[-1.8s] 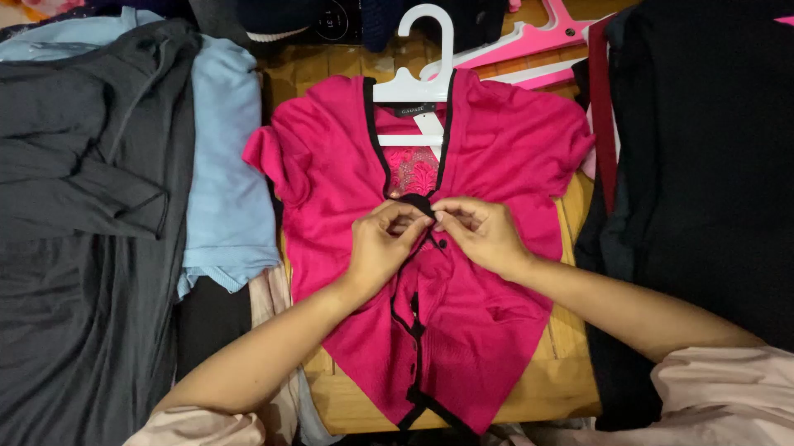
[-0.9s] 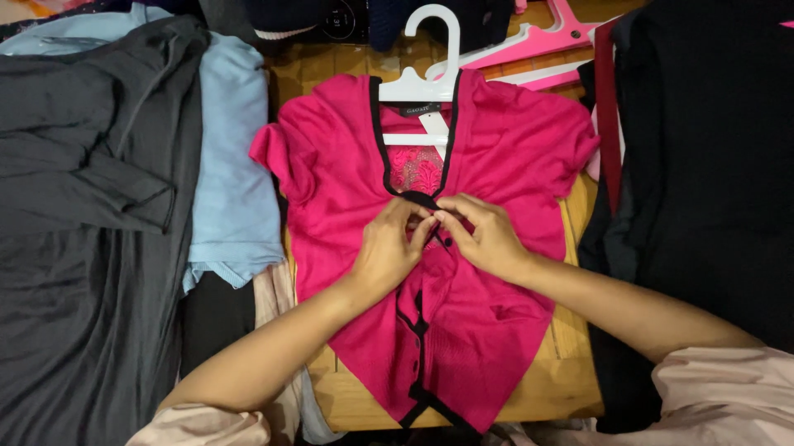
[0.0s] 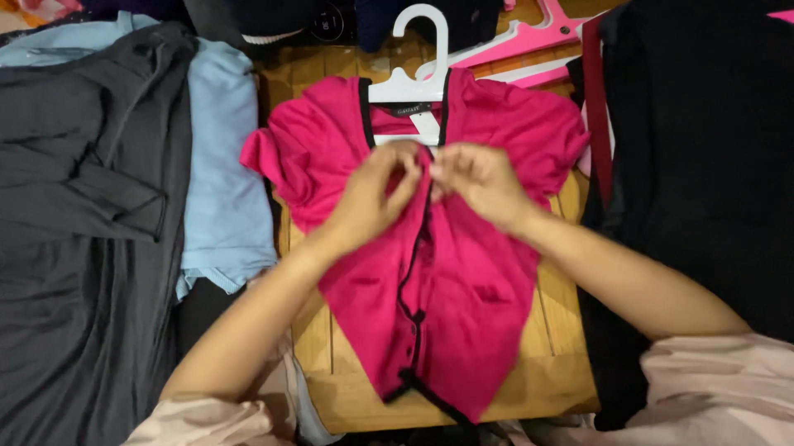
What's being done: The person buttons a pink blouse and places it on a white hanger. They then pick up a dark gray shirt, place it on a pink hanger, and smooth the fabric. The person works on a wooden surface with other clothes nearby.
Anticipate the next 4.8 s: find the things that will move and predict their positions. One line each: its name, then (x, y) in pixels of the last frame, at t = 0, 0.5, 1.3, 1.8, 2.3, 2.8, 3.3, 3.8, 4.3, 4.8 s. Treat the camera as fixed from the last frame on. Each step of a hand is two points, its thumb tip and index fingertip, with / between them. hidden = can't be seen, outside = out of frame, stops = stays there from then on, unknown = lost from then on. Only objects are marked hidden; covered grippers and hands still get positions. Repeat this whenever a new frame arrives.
pink button-up blouse with black trim: (422, 229) (420, 219) stops
left hand: (420, 171)/(417, 165) (422, 199)/(409, 188) (411, 181)/(407, 173) (409, 171)/(419, 168) (417, 186)/(417, 176) (417, 184)/(410, 173) (416, 180)/(411, 169) (417, 177)/(414, 169) (414, 182)/(413, 173) (423, 202)/(412, 195)
right hand: (430, 172)/(428, 168) (426, 185)/(420, 174) (423, 183)/(423, 174) (426, 174)/(423, 169) (423, 180)/(426, 169) (425, 171)/(417, 158) (427, 169)/(424, 159) (432, 167)/(427, 159) (432, 171)/(426, 163) (439, 205)/(431, 196)

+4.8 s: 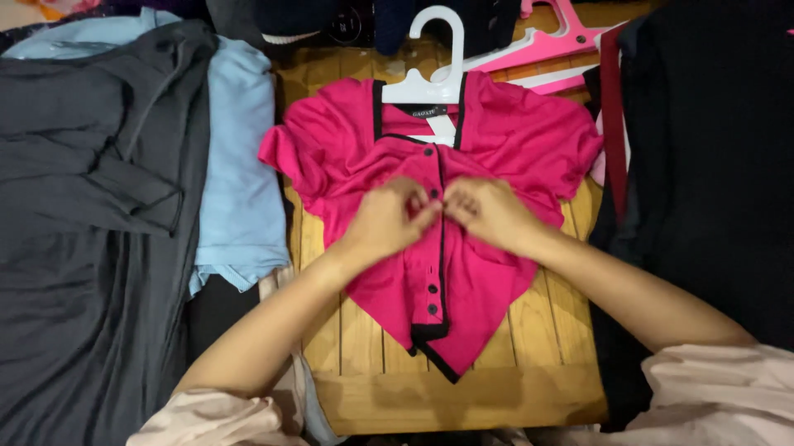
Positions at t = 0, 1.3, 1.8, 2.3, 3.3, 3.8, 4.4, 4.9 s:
pink button-up blouse with black trim: (435, 223) (428, 220) (430, 216) (429, 215) (429, 214) (432, 217) (427, 216) (430, 202)
left hand: (437, 207)/(425, 201) (424, 242)/(421, 229) (419, 225)/(428, 212) (424, 222)/(418, 209) (420, 218)/(422, 211) (427, 247)/(417, 239) (396, 289)/(395, 286) (424, 216)/(413, 210)
right hand: (451, 211)/(443, 202) (437, 251)/(432, 241) (437, 225)/(434, 213) (437, 217)/(426, 206) (428, 227)/(437, 214) (440, 243)/(434, 235) (416, 289)/(410, 282) (442, 215)/(439, 203)

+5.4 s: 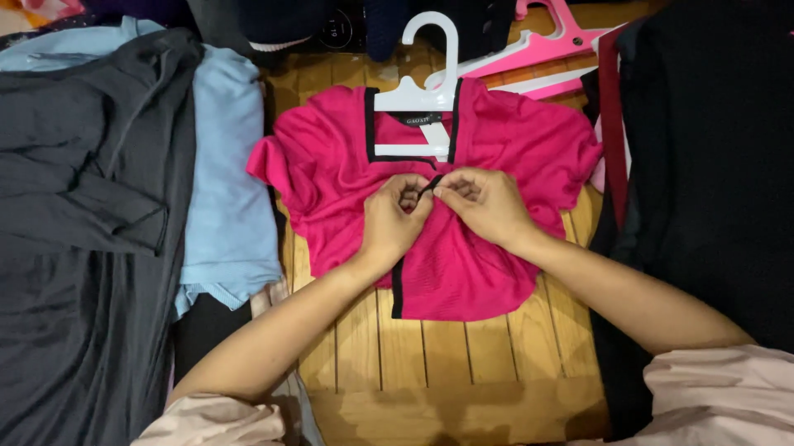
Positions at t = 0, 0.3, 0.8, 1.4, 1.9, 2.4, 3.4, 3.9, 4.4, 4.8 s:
pink button-up blouse with black trim: (428, 204) (431, 206) (431, 206) (429, 207) (426, 206) (424, 206) (422, 191) (431, 221) stops
left hand: (428, 195)/(426, 184) (431, 193)/(436, 185) (433, 193)/(439, 181) (430, 195)/(435, 183) (427, 197)/(429, 187) (425, 205)/(432, 208) (351, 235)/(367, 221) (273, 209)/(292, 223) (361, 287)/(338, 247) (249, 257)/(273, 241)
right hand: (439, 192)/(437, 183) (445, 188)/(444, 176) (442, 191)/(448, 148) (441, 192)/(433, 181) (438, 203)/(434, 199) (441, 218)/(443, 221) (544, 205)/(538, 183) (616, 209)/(606, 192) (498, 257)/(482, 230) (559, 256)/(571, 245)

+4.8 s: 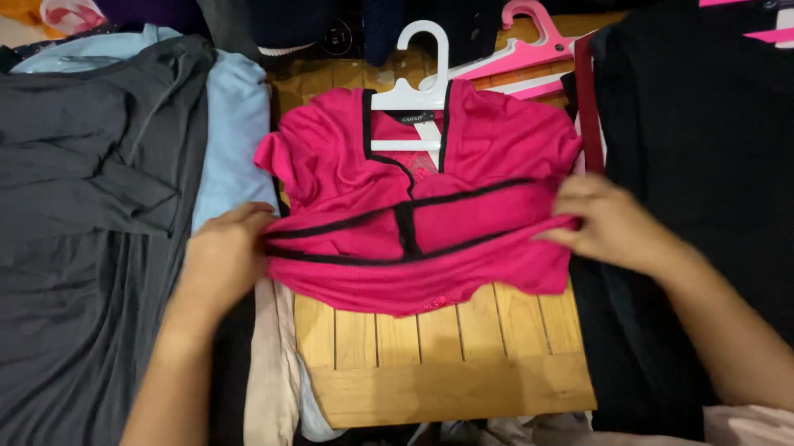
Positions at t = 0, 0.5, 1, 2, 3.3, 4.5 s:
pink button-up blouse with black trim: (419, 208) (424, 276) (427, 278) (428, 247) (441, 198) (478, 193)
white plastic hanger: (409, 97) (409, 97) (414, 138) (416, 131) (375, 90) (436, 75)
left hand: (254, 241)/(276, 226) (157, 388)/(221, 406) (203, 369)/(224, 389) (455, 265)/(468, 224) (528, 78)/(499, 70) (581, 58)/(552, 53)
right hand: (542, 236)/(553, 226) (741, 421)/(765, 411) (710, 366)/(736, 363) (420, 146)/(420, 118) (521, 89)/(526, 66) outside

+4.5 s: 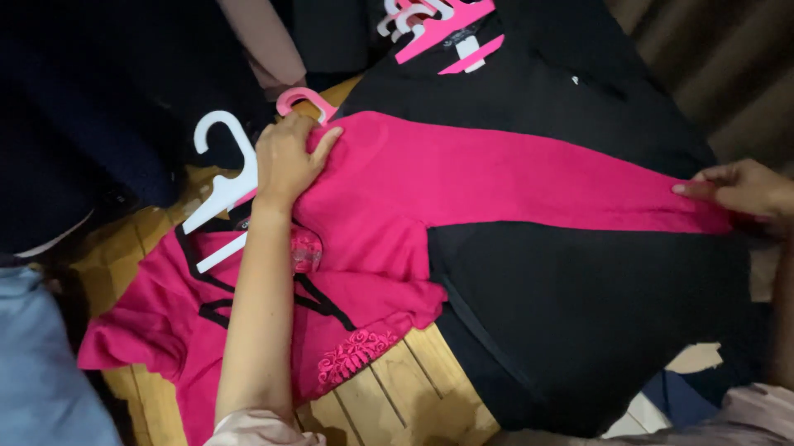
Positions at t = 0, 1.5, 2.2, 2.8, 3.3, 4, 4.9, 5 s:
pink button-up blouse with black trim: (329, 266) (327, 250) (310, 252) (320, 263) (292, 264) (203, 350) (182, 380) (229, 328)
white plastic hanger: (228, 195) (228, 195) (248, 152) (256, 186) (278, 159) (266, 173) stops
left hand: (337, 129)/(317, 131) (166, 303)/(150, 298) (145, 325)/(145, 332) (137, 321)/(122, 310) outside outside outside outside
right hand: (673, 184)/(685, 198) (147, 272)/(162, 248) (115, 244)/(110, 224) (132, 269)/(113, 273) (149, 209)/(134, 208) outside outside (31, 341)/outside

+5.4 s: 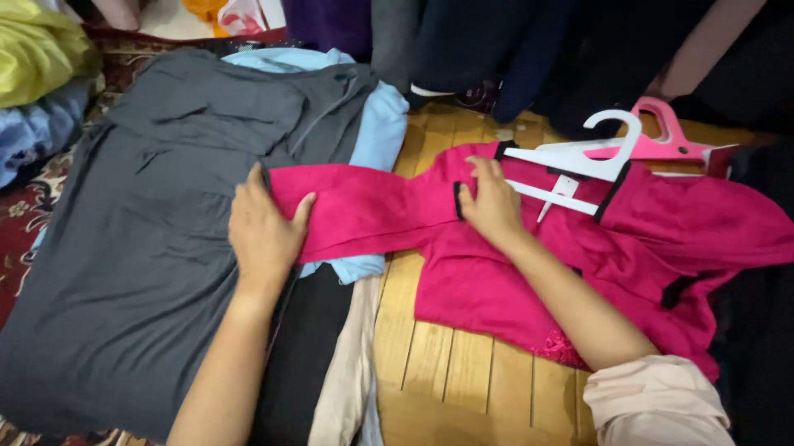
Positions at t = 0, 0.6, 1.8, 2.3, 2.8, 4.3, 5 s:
pink button-up blouse with black trim: (564, 258) (576, 252) (564, 256) (574, 220) outside outside outside
white plastic hanger: (571, 157) (571, 157) (573, 165) (528, 95) outside outside outside
left hand: (312, 197)/(267, 173) (532, 158)/(551, 159) (542, 167)/(518, 154) (472, 123)/(446, 117) (766, 128)/(714, 113) outside outside
right hand: (458, 192)/(461, 166) (545, 180)/(557, 144) (616, 326)/(600, 296) (649, 315)/(648, 316) outside outside outside

